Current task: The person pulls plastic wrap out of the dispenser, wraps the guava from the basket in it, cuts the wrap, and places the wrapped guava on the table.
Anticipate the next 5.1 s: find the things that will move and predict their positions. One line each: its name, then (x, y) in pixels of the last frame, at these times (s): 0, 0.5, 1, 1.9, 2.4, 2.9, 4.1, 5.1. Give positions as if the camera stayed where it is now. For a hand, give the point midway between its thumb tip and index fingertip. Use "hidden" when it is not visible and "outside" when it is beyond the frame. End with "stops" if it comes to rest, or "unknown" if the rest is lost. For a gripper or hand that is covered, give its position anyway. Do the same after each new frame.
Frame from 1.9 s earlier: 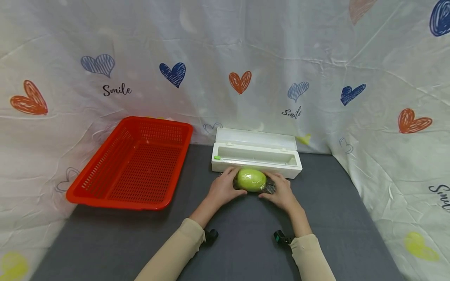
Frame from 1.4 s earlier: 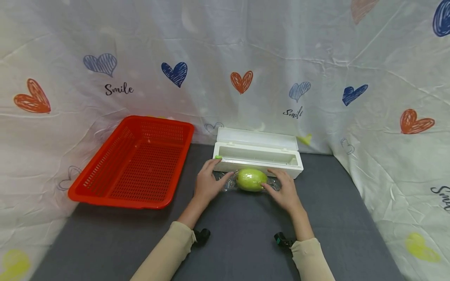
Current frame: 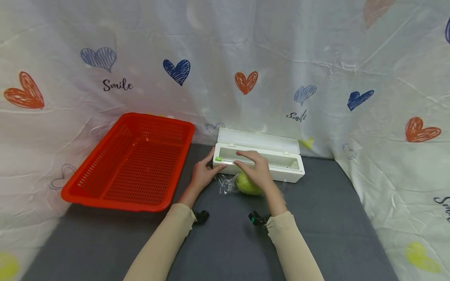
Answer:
small green cutter slider: (219, 159) (218, 159) (219, 159) (221, 159) (228, 160) (242, 161) (264, 165) (281, 168)
right hand: (222, 157) (207, 156) (206, 158) (209, 158) (217, 159) (230, 161) (253, 164) (268, 167)

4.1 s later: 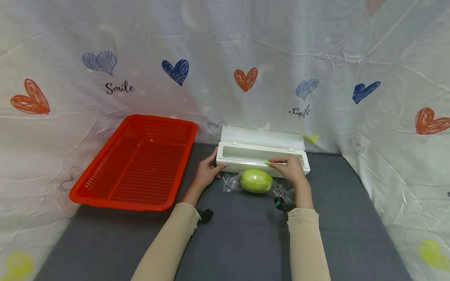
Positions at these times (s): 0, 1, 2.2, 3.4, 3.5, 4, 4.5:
small green cutter slider: (267, 162) (285, 165) (288, 165) (297, 165) (298, 165) (300, 166) (304, 167)
right hand: (256, 162) (271, 164) (274, 165) (284, 166) (284, 166) (286, 166) (289, 166)

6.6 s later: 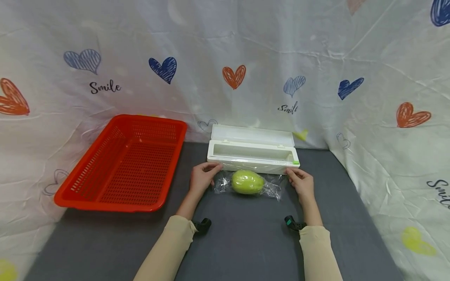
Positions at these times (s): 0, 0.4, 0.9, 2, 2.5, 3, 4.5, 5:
green guava: (247, 183) (247, 183) (247, 183) (247, 183) (248, 187) (248, 197) (249, 202) (248, 210)
clear plastic wrap sheet: (250, 180) (250, 179) (250, 179) (250, 180) (251, 182) (250, 189) (252, 200) (252, 208)
left hand: (209, 163) (207, 160) (208, 159) (205, 157) (204, 158) (205, 163) (198, 186) (198, 193)
right hand: (271, 168) (272, 165) (273, 164) (277, 164) (277, 165) (276, 167) (285, 192) (283, 196)

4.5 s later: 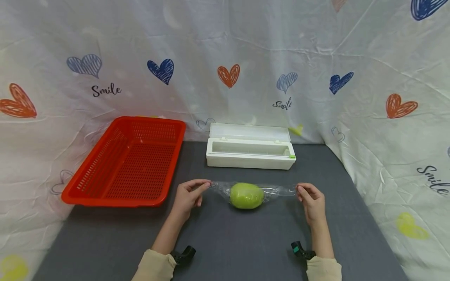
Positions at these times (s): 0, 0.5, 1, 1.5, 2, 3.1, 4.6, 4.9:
clear plastic wrap sheet: (250, 194) (250, 201) (251, 202) (249, 204) (249, 209) (247, 208) (249, 205) (248, 202)
left hand: (198, 182) (198, 189) (196, 195) (192, 208) (191, 220) (198, 215) (209, 198) (222, 191)
right hand: (282, 185) (280, 189) (283, 195) (285, 208) (283, 216) (269, 213) (273, 185) (251, 192)

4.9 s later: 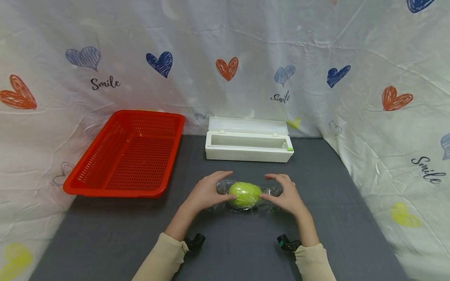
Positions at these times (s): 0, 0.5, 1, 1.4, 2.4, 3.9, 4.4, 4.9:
green guava: (245, 194) (245, 195) (243, 180) stops
clear plastic wrap sheet: (246, 194) (247, 196) (246, 182) (244, 178) stops
left hand: (221, 184) (223, 194) (222, 178) (220, 175) (218, 173) (220, 176) stops
right hand: (249, 185) (244, 196) (243, 180) (241, 176) (242, 177) (242, 180) (240, 175) (237, 180)

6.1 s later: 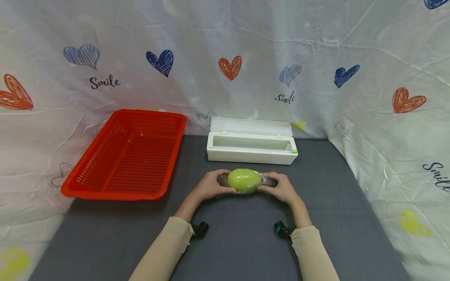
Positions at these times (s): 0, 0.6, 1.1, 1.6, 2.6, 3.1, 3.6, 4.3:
clear plastic wrap sheet: (245, 181) (245, 186) (245, 187) (244, 188) (246, 187) (243, 189) (241, 191) (239, 191)
left hand: (222, 180) (221, 180) (223, 184) (221, 181) (217, 185) (217, 180) (220, 180) (215, 171)
right hand: (244, 180) (245, 186) (243, 183) (242, 187) (245, 182) (243, 185) (240, 186) (237, 186)

